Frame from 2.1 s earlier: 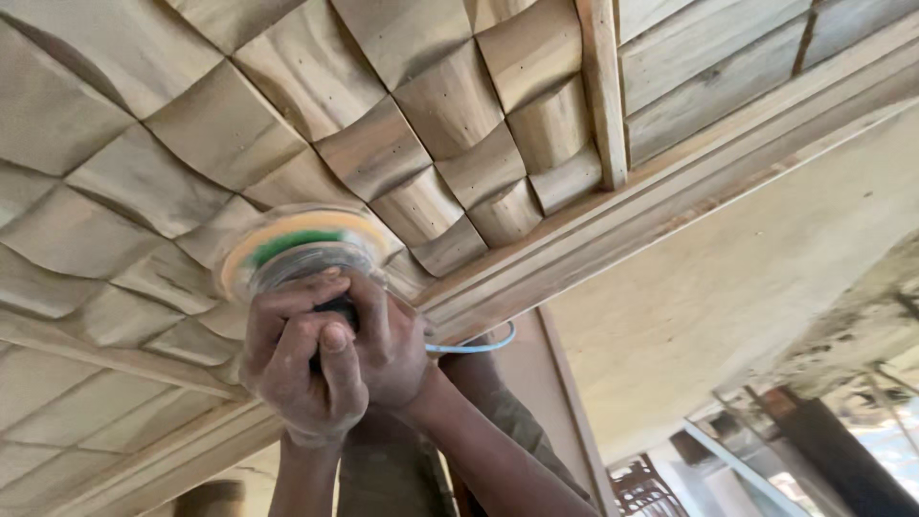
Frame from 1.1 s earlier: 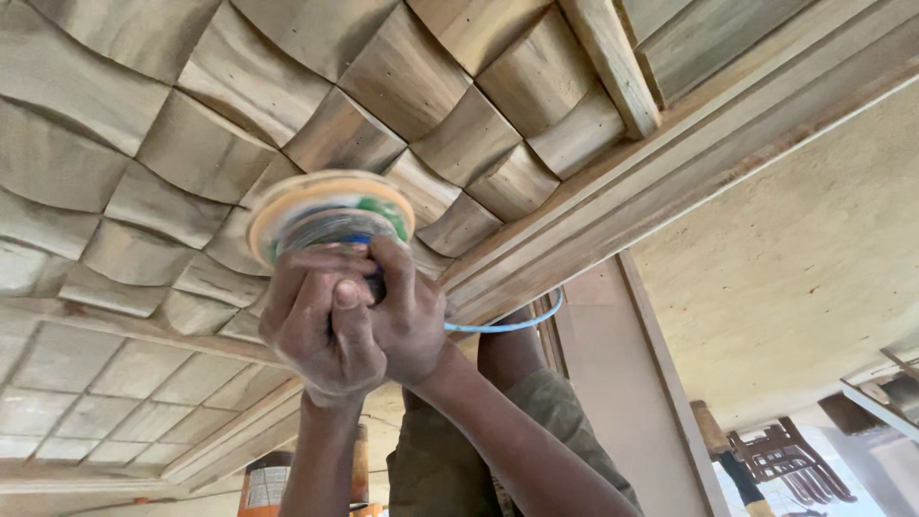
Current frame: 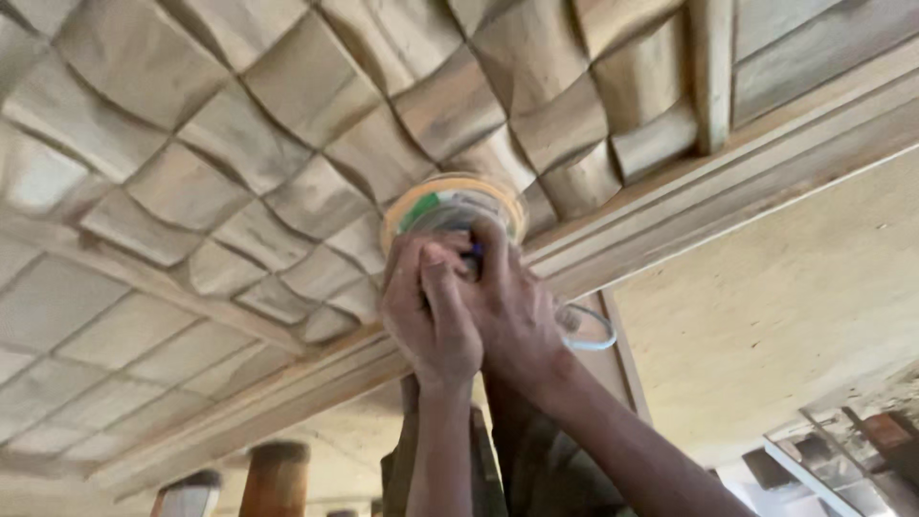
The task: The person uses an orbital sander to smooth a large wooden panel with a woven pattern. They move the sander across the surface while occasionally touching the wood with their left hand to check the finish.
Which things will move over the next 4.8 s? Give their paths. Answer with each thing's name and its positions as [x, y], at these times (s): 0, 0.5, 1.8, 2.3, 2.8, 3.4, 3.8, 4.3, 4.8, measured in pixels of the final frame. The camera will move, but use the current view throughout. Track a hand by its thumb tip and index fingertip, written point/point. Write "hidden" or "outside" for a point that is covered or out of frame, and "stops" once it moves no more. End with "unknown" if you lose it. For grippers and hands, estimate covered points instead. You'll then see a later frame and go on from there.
orbital sander with orange pad: [455, 227] [348, 103] [420, 259] [317, 262] [525, 203] [499, 204] [505, 210] [527, 205] [627, 123]
left hand: [429, 243]/[457, 255] [272, 120]/[322, 155] [463, 270]/[454, 282] [242, 277]/[272, 303] [271, 246]/[221, 215] [301, 235]/[249, 197] [300, 227]/[247, 185] [298, 226]/[245, 185] [300, 239]/[255, 203]
right hand: [442, 295]/[434, 250] [336, 204]/[311, 157] [393, 322]/[429, 265] [286, 319]/[262, 294] [505, 264]/[462, 233] [507, 246]/[459, 249] [523, 263]/[468, 243] [548, 261]/[511, 222] [606, 143]/[655, 94]

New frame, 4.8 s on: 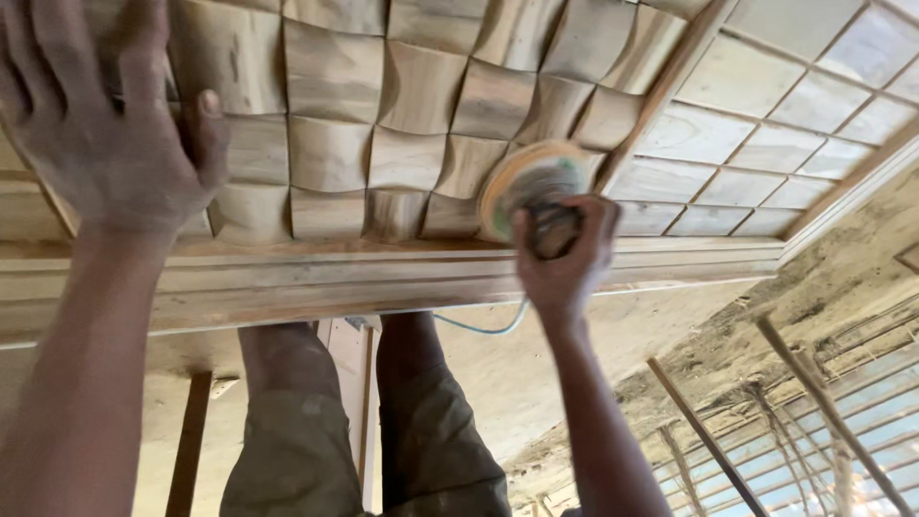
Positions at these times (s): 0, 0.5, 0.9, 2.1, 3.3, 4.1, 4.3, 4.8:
orbital sander with orange pad: [541, 204] [457, 213] [457, 212] [466, 248] [464, 247] [460, 213] [470, 214] [525, 171]
left hand: [184, 104]/[148, 20] [188, 97]/[148, 5] [197, 104]/[166, 20] [209, 101]/[174, 11] [222, 107]/[196, 20] [233, 88]/[179, 2] [214, 101]/[177, 15] [233, 81]/outside
right hand: [522, 209]/[566, 197] [439, 224]/[477, 224] [444, 222]/[482, 224] [457, 255]/[502, 231] [452, 250]/[498, 234] [447, 226]/[492, 226] [456, 224]/[500, 223] [494, 226]/[512, 182]

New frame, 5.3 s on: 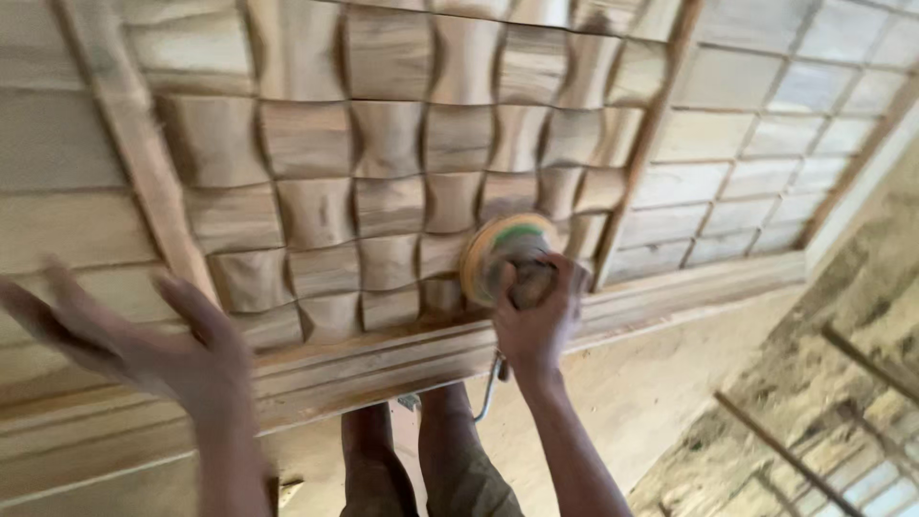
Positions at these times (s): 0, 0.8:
orbital sander with orange pad: [514, 266] [490, 248]
left hand: [169, 289]/[68, 281] [127, 214]/[22, 199]
right hand: [501, 266]/[534, 252] [489, 252]/[522, 244]

